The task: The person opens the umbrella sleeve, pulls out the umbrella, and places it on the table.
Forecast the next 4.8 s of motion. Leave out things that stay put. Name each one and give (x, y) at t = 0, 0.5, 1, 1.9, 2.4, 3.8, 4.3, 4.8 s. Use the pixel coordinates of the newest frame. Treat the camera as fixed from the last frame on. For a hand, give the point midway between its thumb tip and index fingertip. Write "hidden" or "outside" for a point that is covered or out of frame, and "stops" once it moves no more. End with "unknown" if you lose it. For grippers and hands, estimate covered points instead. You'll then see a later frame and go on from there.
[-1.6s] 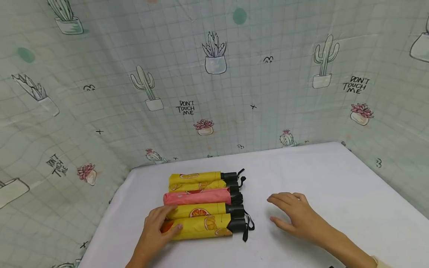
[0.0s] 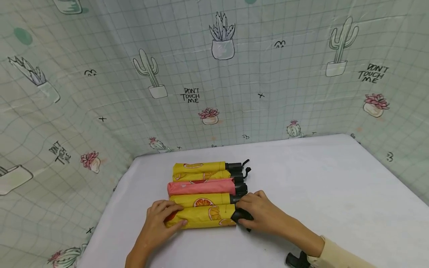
black and yellow folded umbrella: (240, 215) (240, 216) (241, 217) (243, 216) (245, 216) (253, 215) (256, 216) (257, 216)
right hand: (238, 213) (239, 214) (240, 215) (243, 214) (246, 213) (259, 211) (264, 212) (267, 213)

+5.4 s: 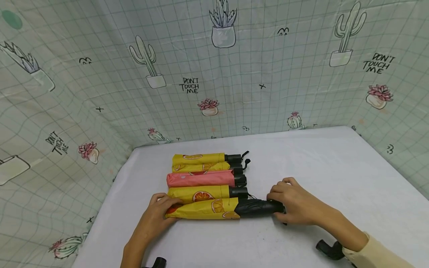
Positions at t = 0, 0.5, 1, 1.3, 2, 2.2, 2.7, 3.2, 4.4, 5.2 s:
black and yellow folded umbrella: (259, 208) (265, 209) (269, 213) (272, 217) (279, 214) (281, 213) (286, 215) (290, 214) (301, 214) (304, 214)
right hand: (272, 205) (278, 205) (285, 207) (292, 203) (291, 206) (296, 206) (305, 206) (312, 206) (327, 207) (333, 209)

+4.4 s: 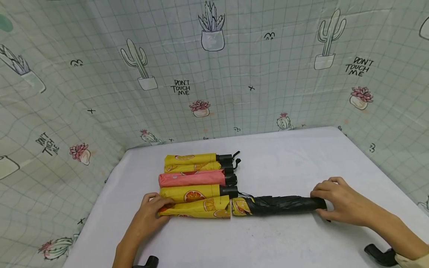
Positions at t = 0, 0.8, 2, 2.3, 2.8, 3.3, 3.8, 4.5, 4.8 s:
black and yellow folded umbrella: (279, 205) (283, 206) (249, 195) stops
left hand: (175, 208) (175, 208) (173, 192) (173, 192) (172, 192) (173, 192) (172, 193) (167, 194) (168, 194)
right hand: (313, 203) (318, 204) (249, 187) (240, 187) (231, 189) (230, 193) (229, 191) (233, 191) (235, 189)

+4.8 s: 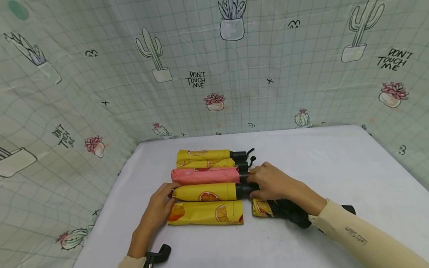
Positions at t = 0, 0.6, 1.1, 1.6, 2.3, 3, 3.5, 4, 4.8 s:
black and yellow folded umbrella: (247, 191) (252, 189) (256, 190) (260, 191) (263, 191) (267, 192) (270, 192) (273, 193) (279, 193)
right hand: (250, 189) (260, 189) (267, 188) (273, 189) (278, 189) (285, 189) (290, 189) (294, 190) (304, 191)

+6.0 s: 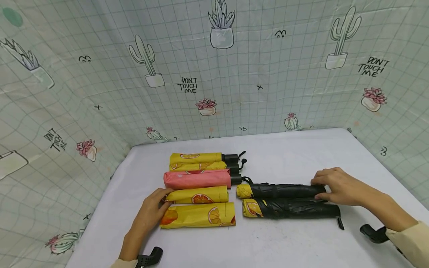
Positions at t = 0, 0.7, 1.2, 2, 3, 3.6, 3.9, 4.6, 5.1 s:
black and pink folded umbrella: (236, 179) (236, 179) (236, 179) (235, 178) (238, 175) (243, 176) (246, 177) (252, 178) (253, 179)
left hand: (175, 195) (174, 187) (174, 176) (172, 178) stops
right hand: (312, 192) (315, 188) (273, 177) (239, 177) (243, 177) (255, 177) (258, 177) (268, 177) (269, 178)

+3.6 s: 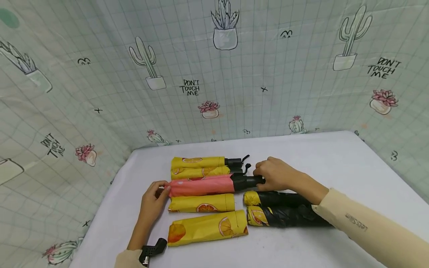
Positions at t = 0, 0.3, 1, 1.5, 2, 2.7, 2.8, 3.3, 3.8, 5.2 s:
black and pink folded umbrella: (247, 182) (250, 183) (256, 183) (257, 184) (263, 184) (266, 184) (267, 185) (271, 185) (276, 185) (287, 185)
right hand: (259, 183) (262, 183) (273, 183) (275, 183) (282, 183) (289, 183) (290, 183) (296, 184) (304, 184) (317, 187)

